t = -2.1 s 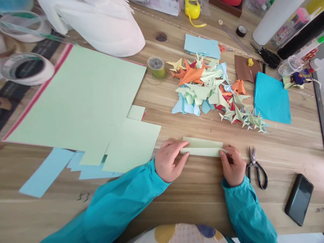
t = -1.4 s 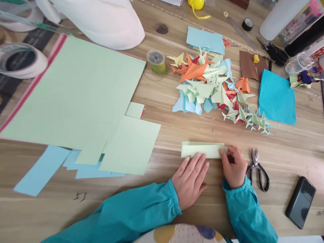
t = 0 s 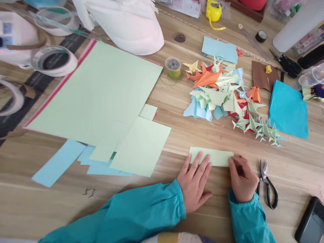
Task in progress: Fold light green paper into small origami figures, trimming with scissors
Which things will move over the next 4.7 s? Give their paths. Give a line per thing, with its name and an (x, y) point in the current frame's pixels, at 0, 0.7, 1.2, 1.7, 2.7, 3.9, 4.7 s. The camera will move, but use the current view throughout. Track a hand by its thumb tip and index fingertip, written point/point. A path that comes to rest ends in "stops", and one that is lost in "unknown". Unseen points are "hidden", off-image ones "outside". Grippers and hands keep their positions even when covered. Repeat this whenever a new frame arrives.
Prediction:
right hand: (230, 162)/(231, 159) (231, 161)/(228, 160) (231, 161)/(228, 159) (231, 161)/(229, 159) (215, 172)/(212, 163) (217, 171)/(212, 163) (218, 172)/(211, 162)

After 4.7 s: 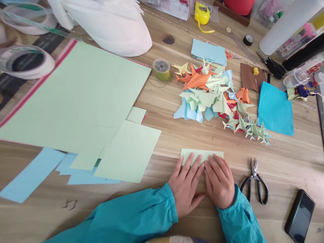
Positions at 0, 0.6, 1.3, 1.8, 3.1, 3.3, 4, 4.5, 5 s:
left hand: (208, 193)/(204, 164) (207, 193)/(203, 163) (206, 193)/(203, 163) (207, 185)/(204, 158) (204, 171)/(202, 152) (204, 172)/(203, 152) (181, 165)/(184, 155) (197, 153)/(197, 151) (201, 163)/(200, 159)
right hand: (210, 173)/(203, 163) (209, 173)/(203, 164) (206, 173)/(203, 163) (204, 168)/(202, 159) (224, 163)/(221, 158) (206, 165)/(203, 161) (207, 166)/(205, 165) (206, 163)/(205, 160) (205, 168)/(200, 163)

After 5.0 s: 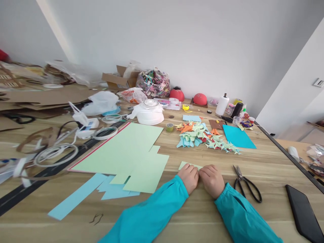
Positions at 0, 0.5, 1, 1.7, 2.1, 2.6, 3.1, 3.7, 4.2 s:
small light green paper sheet: (196, 167) (200, 165) (202, 168) (202, 165) (201, 164) (202, 167) (201, 165) (202, 165) (202, 168)
left hand: (198, 172)/(197, 174) (192, 164)/(193, 164) (201, 171)/(201, 171) (197, 167)/(197, 168) (196, 167)/(196, 167) (202, 170)/(202, 171) (196, 166)/(195, 168) (197, 167)/(199, 166) (203, 172)/(202, 172)
right hand: (201, 173)/(197, 174) (212, 167)/(207, 166) (206, 171)/(201, 170) (210, 168)/(207, 168) (207, 170)/(204, 165) (205, 173)/(200, 173) (211, 168)/(206, 168) (211, 168)/(206, 168) (205, 173)/(200, 173)

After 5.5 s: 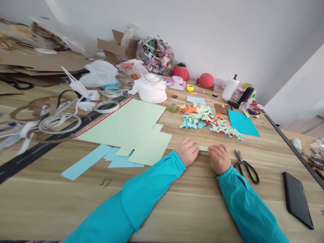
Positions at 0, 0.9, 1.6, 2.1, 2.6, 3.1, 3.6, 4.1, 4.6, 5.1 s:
small light green paper sheet: (204, 148) (204, 150) (203, 149) (203, 146) (206, 143) (199, 149) (189, 141) (196, 142) (196, 142) (193, 142)
left hand: (200, 149)/(199, 150) (205, 152)/(204, 153) (200, 150)/(200, 152) (193, 144)/(193, 145) (189, 141)/(190, 141) (208, 148)/(207, 149) (197, 136)/(197, 139) (200, 144)/(203, 139) (200, 143)/(200, 138) (202, 144)/(200, 138)
right hand: (211, 152)/(206, 152) (208, 155)/(203, 154) (212, 152)/(207, 152) (215, 150)/(210, 150) (215, 148)/(212, 148) (206, 153)/(206, 156) (202, 157)/(203, 159) (209, 150)/(208, 155) (210, 149)/(209, 153) (202, 160)/(205, 150)

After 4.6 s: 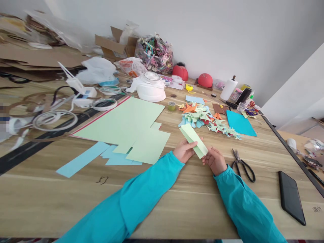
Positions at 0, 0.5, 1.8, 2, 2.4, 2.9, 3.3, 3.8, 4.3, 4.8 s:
small light green paper sheet: (194, 140) (192, 141) (197, 139) (197, 141) (197, 142) (197, 143) (194, 152) (200, 166) (203, 168) (202, 169)
left hand: (198, 142)/(199, 137) (200, 142)/(199, 137) (198, 140)/(197, 139) (199, 143)/(198, 141) (199, 143)/(197, 142) (194, 137)/(196, 139) (191, 135)/(190, 135) (200, 149)/(199, 146) (198, 152)/(199, 154) (198, 156)/(199, 149)
right hand: (208, 148)/(207, 151) (200, 158)/(203, 149) (202, 153)/(201, 155) (203, 152)/(202, 155) (204, 151)/(203, 153) (204, 152)/(203, 155) (201, 159)/(202, 162) (205, 152)/(204, 153) (206, 153)/(207, 155) (208, 153)/(207, 149)

